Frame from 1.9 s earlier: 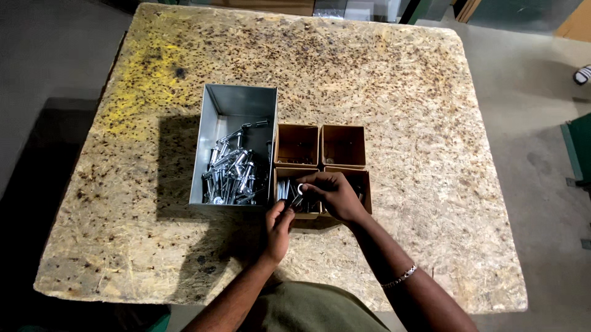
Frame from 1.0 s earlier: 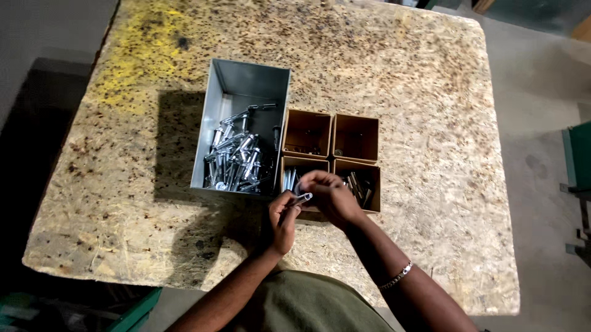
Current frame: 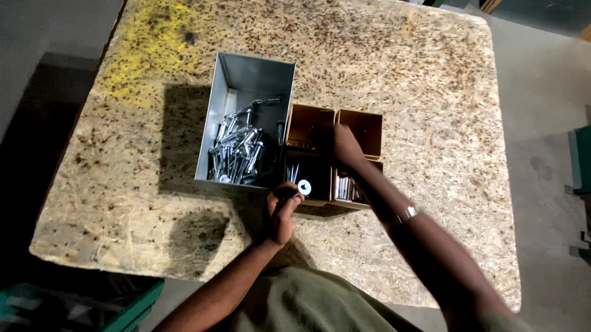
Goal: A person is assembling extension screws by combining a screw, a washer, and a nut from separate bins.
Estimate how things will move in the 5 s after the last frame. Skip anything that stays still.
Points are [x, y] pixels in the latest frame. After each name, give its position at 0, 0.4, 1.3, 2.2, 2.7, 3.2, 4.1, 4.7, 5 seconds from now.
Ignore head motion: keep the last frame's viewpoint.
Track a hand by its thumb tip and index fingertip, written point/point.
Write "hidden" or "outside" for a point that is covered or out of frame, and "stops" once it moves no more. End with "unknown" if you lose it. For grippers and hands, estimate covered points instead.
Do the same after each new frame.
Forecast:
long screw with metal sleeve: [297, 194] [288, 208] [276, 196] [302, 202] [302, 206] [305, 212] [304, 203] stops
flat silver washer: [304, 187] [298, 200] [284, 188] [309, 199] [311, 204] hidden hidden hidden hidden
left hand: [298, 197]/[299, 195] [291, 208]/[293, 212] [280, 200]/[283, 208] [304, 205]/[306, 213] [303, 209]/[306, 218] [302, 208]/[298, 226] [304, 204]/[300, 219] stops
right hand: [306, 146]/[316, 139] [303, 133]/[304, 141] [305, 143]/[306, 144] [318, 208]/[314, 201] [323, 215]/[316, 211] [318, 213]/[321, 215] [318, 201]/[325, 198] [322, 204]/[329, 206] [319, 208]/[321, 199]

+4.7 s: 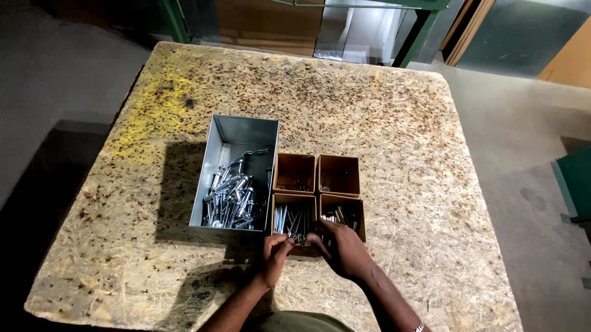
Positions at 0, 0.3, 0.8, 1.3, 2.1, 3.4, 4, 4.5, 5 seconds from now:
long silver screw: hidden hidden hidden hidden hidden [308, 219] [289, 245] [275, 229] [275, 223]
metal sleeve tube: hidden hidden hidden hidden hidden [325, 213] [295, 243] [277, 227] [278, 219]
left hand: [292, 240]/[285, 255] [294, 241]/[286, 254] [298, 248]/[294, 260] [302, 248]/[299, 256] [295, 222]/[296, 213] [307, 219]/[308, 214] [287, 222]/[298, 235] [267, 216]/[277, 222] [268, 208]/[276, 214]
right hand: [308, 238]/[314, 240] [305, 242]/[308, 234] [308, 242]/[310, 247] [309, 235]/[312, 250] [338, 222]/[336, 217] [336, 207]/[344, 209] [316, 180]/[319, 182] [322, 182]/[322, 176] [325, 177]/[323, 166]

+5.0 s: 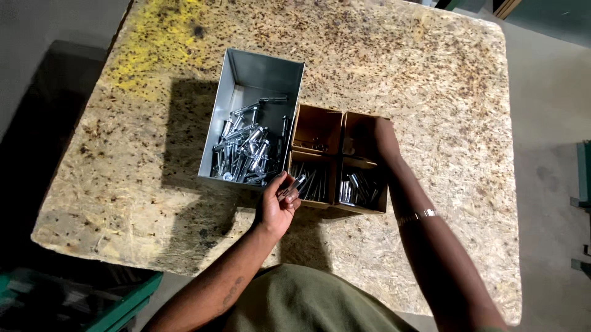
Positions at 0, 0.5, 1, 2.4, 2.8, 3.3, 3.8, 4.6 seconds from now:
long silver screw: [292, 188] [293, 184] [287, 184] [303, 187] [306, 185] [304, 187] [302, 190] hidden
flat silver washer: hidden [299, 175] [293, 177] [311, 183] [313, 182] [310, 184] [308, 187] hidden
left hand: [286, 171]/[294, 178] [292, 176]/[290, 176] [279, 167]/[287, 172] [303, 186]/[299, 184] [302, 187]/[300, 184] [300, 189]/[298, 185] [302, 187]/[297, 183] [302, 191]/[299, 194]
right hand: [349, 141]/[349, 128] [306, 187]/[304, 176] [314, 137]/[311, 139] [316, 184]/[321, 188] [326, 184]/[326, 184] [324, 195]/[321, 177] [322, 193]/[321, 184] [323, 181]/[320, 202]

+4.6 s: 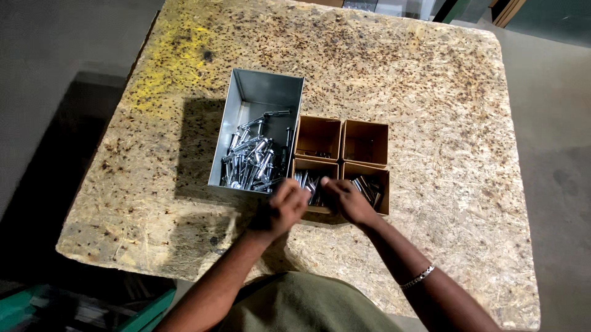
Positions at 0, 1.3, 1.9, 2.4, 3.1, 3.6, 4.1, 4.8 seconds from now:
long silver screw: hidden [323, 187] [316, 180] [304, 198] [292, 201] [289, 198] [289, 192] [291, 192]
metal sleeve tube: hidden hidden [355, 170] [312, 193] [296, 199] [291, 196] [291, 190] [294, 189]
flat silver washer: hidden hidden hidden hidden hidden hidden [307, 170] [300, 184]
left hand: [305, 193]/[303, 197] [321, 193]/[322, 184] [322, 180]/[318, 175] [298, 175]/[309, 182] [289, 184]/[297, 192] [286, 181]/[294, 188] [288, 177]/[292, 181] [288, 180]/[292, 179]
right hand: [324, 182]/[322, 203] [350, 192]/[344, 183] [364, 162]/[367, 163] [321, 190]/[327, 183] [352, 151]/[352, 151] [344, 156]/[349, 150] [310, 170]/[311, 161] [305, 145]/[302, 152]

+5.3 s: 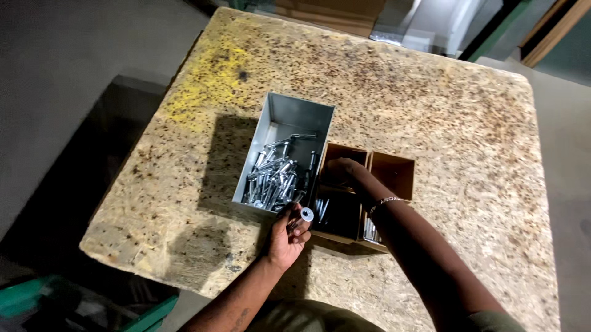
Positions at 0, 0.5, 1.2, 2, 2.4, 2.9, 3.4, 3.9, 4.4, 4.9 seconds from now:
long silver screw: [297, 222] [291, 220] [311, 207] [317, 207] [314, 209] [317, 216] hidden hidden hidden hidden
metal sleeve tube: [300, 220] [293, 217] [313, 206] [318, 206] [315, 208] [318, 215] hidden hidden hidden hidden
flat silver washer: [307, 214] [299, 211] [319, 202] [324, 202] [321, 204] [326, 207] hidden hidden hidden hidden
left hand: [292, 209]/[297, 206] [286, 207]/[291, 205] [312, 203]/[306, 205] [313, 209]/[309, 205] [309, 208]/[308, 204] [317, 209]/[321, 219] [320, 213]/[317, 210] [333, 209]/[335, 207] [332, 209]/[338, 204] [334, 193]/[324, 187]
right hand: [332, 179]/[336, 178] [330, 171]/[326, 165] [328, 207]/[322, 198] [334, 203]/[335, 202] [337, 211]/[333, 194] [334, 212]/[333, 203] [338, 200]/[340, 224] [364, 200]/[370, 191] [374, 175]/[370, 170] [376, 217]/[377, 220]

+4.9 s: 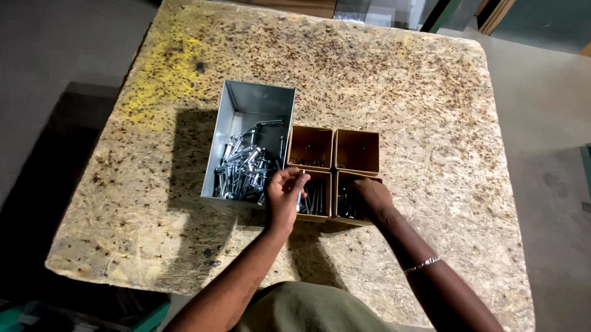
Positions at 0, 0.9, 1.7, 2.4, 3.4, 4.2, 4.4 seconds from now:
long silver screw: [301, 187] [317, 191] [296, 206] [295, 203] [288, 199] [281, 207] [281, 200]
metal sleeve tube: hidden [334, 179] [299, 203] [298, 201] [290, 197] [284, 205] [284, 198]
left hand: [304, 176]/[295, 170] [315, 191]/[315, 186] [294, 190]/[300, 199] [292, 191]/[297, 196] [284, 192]/[285, 194] [283, 199]/[285, 196] [282, 194]/[280, 194]
right hand: [352, 194]/[353, 197] [346, 171]/[353, 165] [362, 160]/[362, 163] [349, 154]/[348, 152] [294, 171]/[296, 175] [304, 151]/[308, 153] [306, 150]/[305, 149]

